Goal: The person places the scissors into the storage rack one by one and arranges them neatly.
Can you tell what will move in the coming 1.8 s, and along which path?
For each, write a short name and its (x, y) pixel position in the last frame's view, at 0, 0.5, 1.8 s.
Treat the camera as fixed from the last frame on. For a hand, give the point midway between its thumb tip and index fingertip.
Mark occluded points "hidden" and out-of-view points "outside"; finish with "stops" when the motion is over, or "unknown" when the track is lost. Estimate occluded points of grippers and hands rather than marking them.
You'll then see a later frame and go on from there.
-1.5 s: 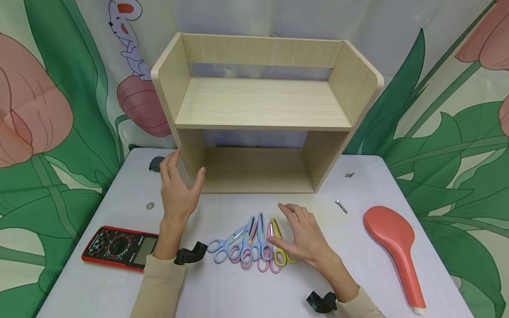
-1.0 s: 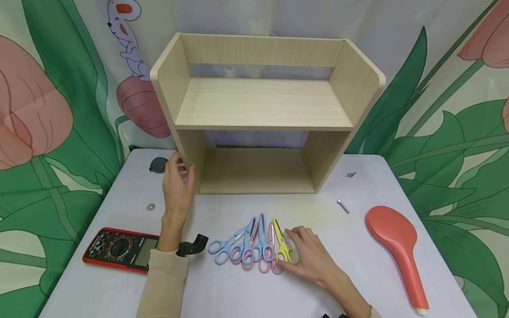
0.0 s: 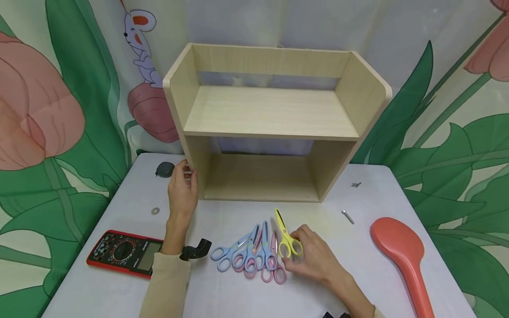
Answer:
yellow scissors: (287, 238) (261, 192) (202, 113)
right hand: (290, 251) (265, 208) (201, 123)

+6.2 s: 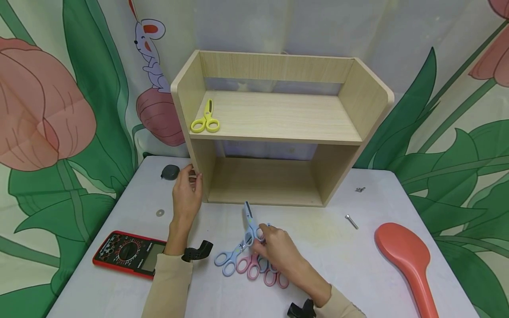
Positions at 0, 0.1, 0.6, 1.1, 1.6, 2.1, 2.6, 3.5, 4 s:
blue scissors: (253, 226) (251, 222) (247, 179) (242, 121) (235, 118) stops
right hand: (261, 237) (259, 232) (258, 193) (253, 134) (247, 130) (242, 122) (243, 156) (260, 241) (276, 262)

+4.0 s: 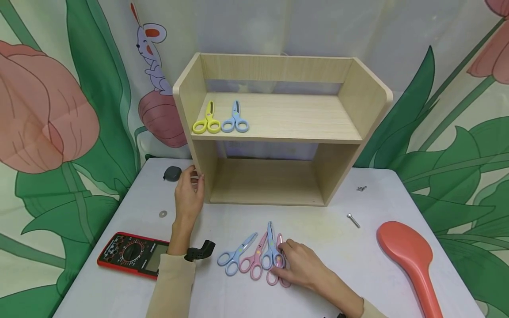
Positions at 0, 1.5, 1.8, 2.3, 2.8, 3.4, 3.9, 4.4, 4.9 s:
blue scissors: (271, 249) (266, 186) (270, 148) (269, 122) (263, 119) stops
right hand: (278, 261) (278, 201) (282, 163) (281, 132) (273, 127) (272, 123) (274, 124) (270, 148) (252, 204)

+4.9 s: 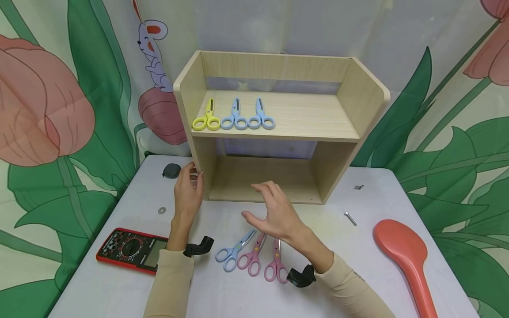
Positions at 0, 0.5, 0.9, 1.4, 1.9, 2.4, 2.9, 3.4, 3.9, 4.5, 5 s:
blue scissors: (235, 251) (235, 251) (231, 252) (230, 237) (232, 233) (235, 228) (233, 203) (257, 150) (288, 112) (286, 116) (286, 116)
right hand: (250, 201) (237, 245) (228, 262) (237, 249) (240, 245) (245, 239) (242, 215) (268, 163) (298, 124) (298, 124) (302, 121)

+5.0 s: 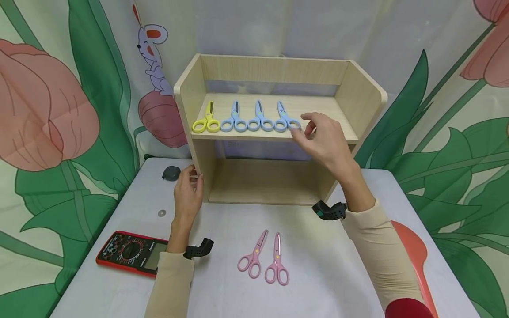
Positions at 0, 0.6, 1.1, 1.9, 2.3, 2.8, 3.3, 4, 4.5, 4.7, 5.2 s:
pink scissors: (277, 262) (277, 262) (277, 262) (282, 252) (283, 238) (296, 178) (315, 121) (311, 119) stops
right hand: (301, 123) (290, 193) (280, 244) (284, 265) (284, 249) (294, 192) (316, 130) (313, 125) (313, 131) (302, 149) (269, 205)

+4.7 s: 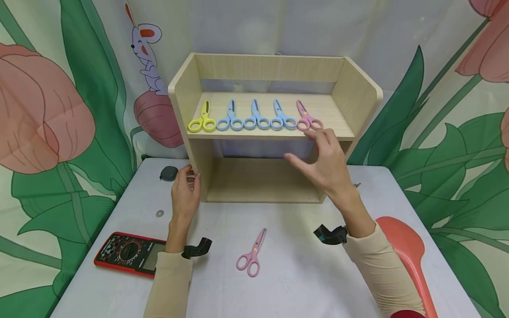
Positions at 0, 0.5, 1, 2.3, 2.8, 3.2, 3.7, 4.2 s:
pink scissors: (254, 253) (254, 253) (252, 254) (255, 237) (270, 203) (316, 155) (336, 132) (335, 120)
right hand: (298, 147) (267, 203) (251, 263) (260, 250) (272, 216) (318, 169) (338, 141) (337, 125)

